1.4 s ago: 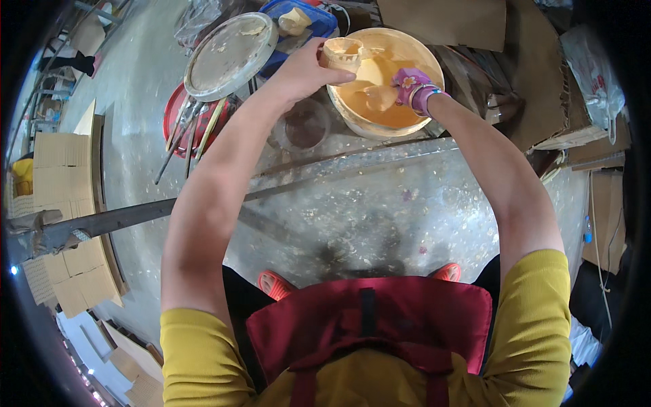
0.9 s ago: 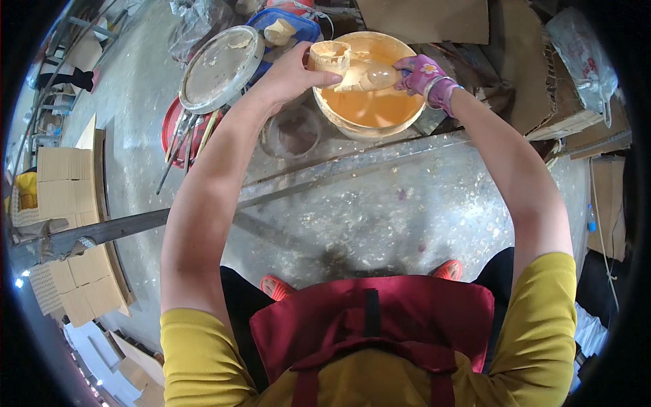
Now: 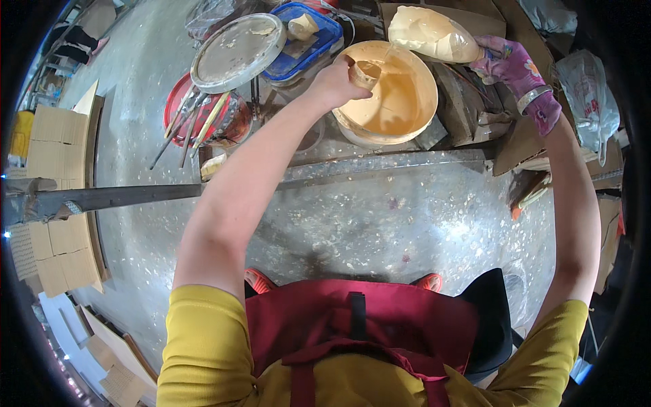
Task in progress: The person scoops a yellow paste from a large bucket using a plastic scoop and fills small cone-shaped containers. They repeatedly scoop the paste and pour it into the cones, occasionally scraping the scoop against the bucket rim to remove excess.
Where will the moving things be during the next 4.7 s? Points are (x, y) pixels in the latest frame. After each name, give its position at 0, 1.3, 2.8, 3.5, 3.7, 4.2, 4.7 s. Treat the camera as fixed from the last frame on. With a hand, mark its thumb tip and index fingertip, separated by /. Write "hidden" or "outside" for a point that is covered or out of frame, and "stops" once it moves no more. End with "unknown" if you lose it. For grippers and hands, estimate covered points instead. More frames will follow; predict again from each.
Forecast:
small paste-coated plastic cup: (364, 75) (379, 80) (381, 83) (384, 83) (384, 84) (383, 84) (378, 85)
cut plastic bottle scoop: (434, 36) (418, 36) (408, 39) (411, 45) (410, 46) (408, 43) (401, 46)
left hand: (369, 97)/(353, 65) (385, 104)/(361, 71) (389, 105)/(377, 73) stops
right hand: (474, 62)/(468, 43) (472, 29)/(448, 2) (450, 20)/(435, 1) (449, 22)/(432, 6) (449, 24)/(430, 6) (454, 38)/(427, 3) (443, 28)/(418, 5)

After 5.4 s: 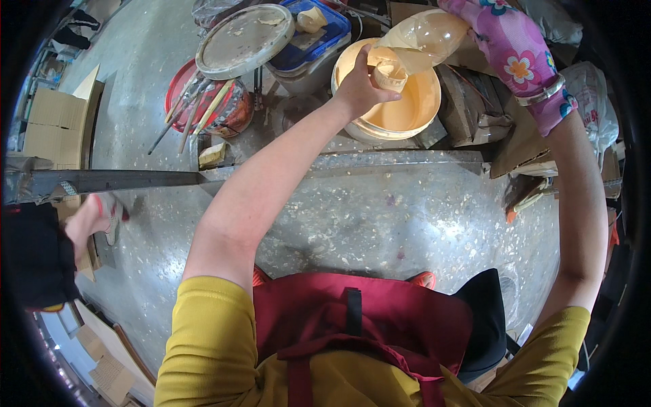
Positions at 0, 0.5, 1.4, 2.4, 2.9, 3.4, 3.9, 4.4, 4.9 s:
small paste-coated plastic cup: (390, 76) (378, 77) (382, 75) (357, 73) (338, 57) (347, 68) (369, 70) (373, 73) (377, 78)
cut plastic bottle scoop: (424, 40) (416, 43) (433, 51) (377, 102) (391, 73) (436, 47) (438, 28) (421, 49) (423, 42)
left hand: (396, 98)/(369, 50) (387, 98)/(349, 47) (393, 96)/(352, 46) (364, 94)/(331, 41) (352, 80)/(313, 31) (360, 89)/(322, 44) (380, 91)/(342, 40) (382, 95)/(348, 45) (387, 98)/(353, 50)
right hand: (465, 27)/(448, 5) (471, 36)/(447, 12) (467, 84)/(468, 58) (392, 100)/(389, 94) (417, 93)/(419, 80) (466, 80)/(467, 61) (487, 69)/(476, 43) (474, 58)/(457, 27) (483, 44)/(456, 12)

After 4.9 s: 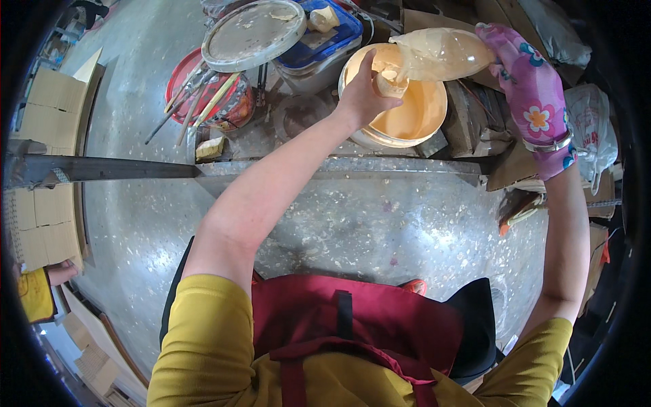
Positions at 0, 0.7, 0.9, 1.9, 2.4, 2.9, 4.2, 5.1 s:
small paste-coated plastic cup: (391, 83) (393, 82) (392, 81) (395, 82) (395, 81) (393, 81) (369, 184) (338, 201)
cut plastic bottle scoop: (444, 54) (449, 48) (449, 49) (447, 52) (445, 55) (452, 68) (439, 92) (418, 93)
left hand: (399, 105)/(368, 52) (398, 105)/(373, 54) (400, 103)/(369, 51) (404, 104)/(370, 54) (403, 102)/(368, 52) (404, 103)/(367, 49) (366, 205)/(365, 150) (341, 218)/(340, 179)
right hand: (503, 63)/(481, 28) (514, 55)/(486, 20) (513, 56)/(488, 22) (510, 60)/(484, 27) (502, 64)/(482, 31) (490, 97)/(495, 69) (481, 97)/(473, 81) (442, 78)/(448, 82)

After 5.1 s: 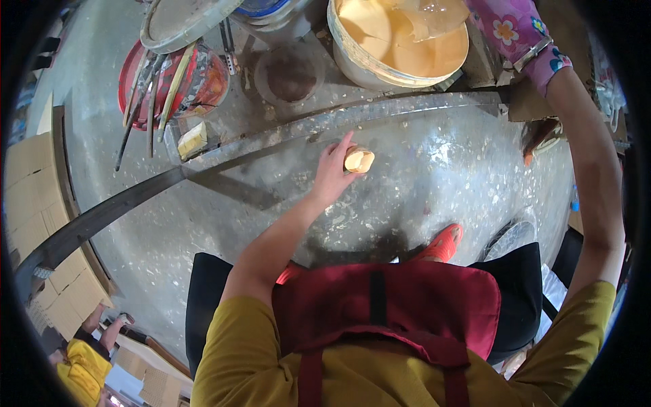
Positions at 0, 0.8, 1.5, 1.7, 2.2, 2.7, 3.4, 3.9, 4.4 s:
cut plastic bottle scoop: (435, 17) (430, 10) (436, 4) (440, 4) (422, 14) (431, 13) (448, 30) (451, 21) (448, 12)
round gray bucket lid: (187, 16) (187, 16) outside outside outside outside outside outside outside
left hand: (360, 175)/(350, 132) (344, 186)/(321, 135) (203, 34)/(196, 15) (204, 25)/(195, 8) (198, 6)/outside (209, 8)/outside (205, 23)/outside (226, 11)/outside (233, 12)/outside
right hand: outside/(470, 4) (473, 4)/outside (483, 13)/outside (484, 10)/outside outside outside (458, 9)/(462, 3) (475, 3)/outside outside

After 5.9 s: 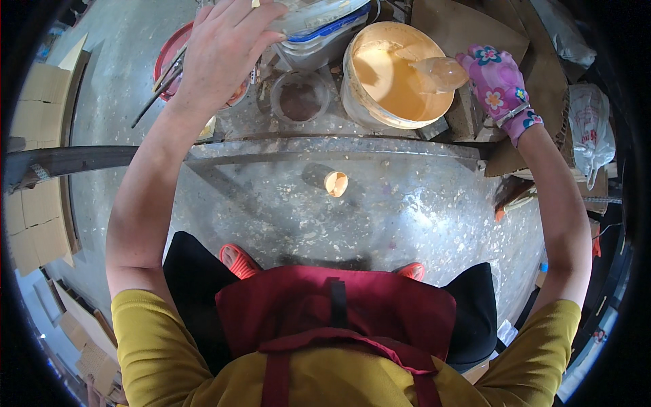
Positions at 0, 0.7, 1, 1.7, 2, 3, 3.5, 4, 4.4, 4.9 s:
cut plastic bottle scoop: (439, 74) (441, 78) (442, 79) (450, 95) (455, 96) (467, 60) (439, 20) (390, 11) (361, 9) (362, 11)
round gray bucket lid: (303, 10) (295, 9) (294, 10) outside outside (378, 84) (404, 73) stops
left hand: (276, 34)/(282, 8) (270, 37)/(277, 13) (269, 38)/(273, 14) (244, 29)/(242, 5) (228, 25)/outside (347, 147)/(364, 129) (387, 117)/(405, 108) (335, 7)/outside (325, 15)/outside (296, 21)/outside
right hand: (475, 73)/(462, 56) (477, 80)/(470, 66) (477, 87)/(470, 69) (482, 108)/(480, 92) (483, 117)/(485, 100) (482, 97)/(480, 90) (462, 56)/(462, 46) (412, 36)/(420, 27) (392, 35)/(398, 22) (394, 42)/(400, 26)

